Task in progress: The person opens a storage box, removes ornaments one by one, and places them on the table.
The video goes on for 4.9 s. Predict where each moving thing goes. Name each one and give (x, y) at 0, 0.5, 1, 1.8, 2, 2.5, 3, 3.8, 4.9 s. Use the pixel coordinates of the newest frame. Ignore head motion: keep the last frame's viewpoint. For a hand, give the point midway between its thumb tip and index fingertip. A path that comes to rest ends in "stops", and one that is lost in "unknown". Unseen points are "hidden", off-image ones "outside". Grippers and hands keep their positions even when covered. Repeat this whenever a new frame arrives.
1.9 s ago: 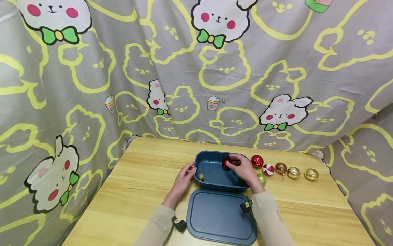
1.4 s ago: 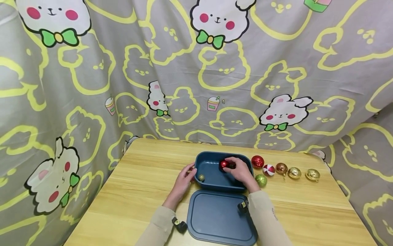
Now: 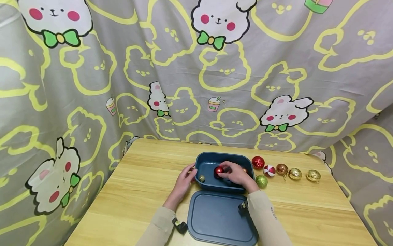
shiny red ball ornament: (219, 171) (219, 168) (223, 165) (230, 162) (233, 162) (243, 163) (257, 165) (272, 170) (277, 181)
right hand: (219, 172) (220, 169) (223, 166) (231, 163) (234, 163) (244, 164) (257, 166) (275, 171) (278, 181)

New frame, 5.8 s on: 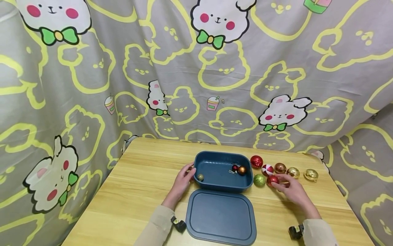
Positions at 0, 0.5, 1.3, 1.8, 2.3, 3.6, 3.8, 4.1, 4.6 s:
right hand: (275, 181) (275, 181) (278, 181) (280, 176) (259, 167) (199, 176) (199, 178) (199, 178) (201, 174)

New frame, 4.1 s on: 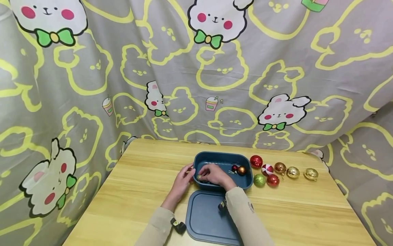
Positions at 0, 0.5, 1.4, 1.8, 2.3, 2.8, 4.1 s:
small gold glitter ornament: (200, 176) (202, 174) (213, 166) (222, 166) (237, 168) (256, 170) (285, 175)
right hand: (199, 179) (200, 175) (213, 167) (222, 167) (237, 169) (258, 172) (287, 175)

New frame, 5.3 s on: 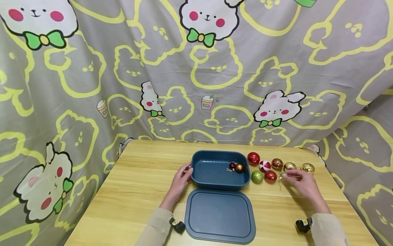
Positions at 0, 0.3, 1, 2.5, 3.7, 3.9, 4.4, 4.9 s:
orange ball ornament: (239, 167) (239, 167) (239, 167) (239, 167) (239, 167) (239, 167) (236, 164) (229, 164)
small dark red ornament: (232, 166) (232, 166) (232, 166) (232, 166) (232, 166) (232, 166) (227, 165) (223, 165)
right hand: (286, 177) (285, 177) (285, 178) (283, 170) (240, 160) (235, 159) (229, 160) (226, 161)

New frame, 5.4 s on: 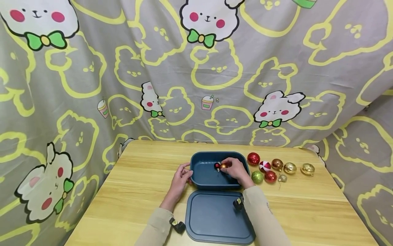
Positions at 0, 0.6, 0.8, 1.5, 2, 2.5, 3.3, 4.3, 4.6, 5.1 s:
orange ball ornament: (224, 167) (223, 166) (223, 166) (224, 163) (226, 159) (229, 157) (248, 155) (283, 163) (291, 164) (295, 170)
right hand: (222, 168) (222, 168) (222, 167) (223, 164) (226, 160) (229, 157) (248, 154) (285, 162) (293, 164) (296, 169)

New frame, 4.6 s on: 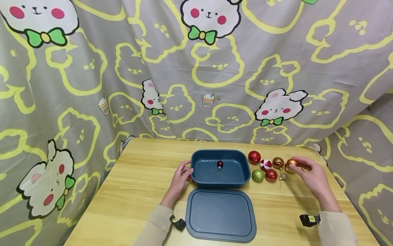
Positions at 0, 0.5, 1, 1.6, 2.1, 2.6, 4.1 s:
orange ball ornament: (292, 163) (296, 169) (297, 175) (296, 178) (295, 179) (295, 178) hidden
right hand: (294, 163) (297, 168) (297, 175) (298, 177) (298, 178) (297, 178) (271, 158)

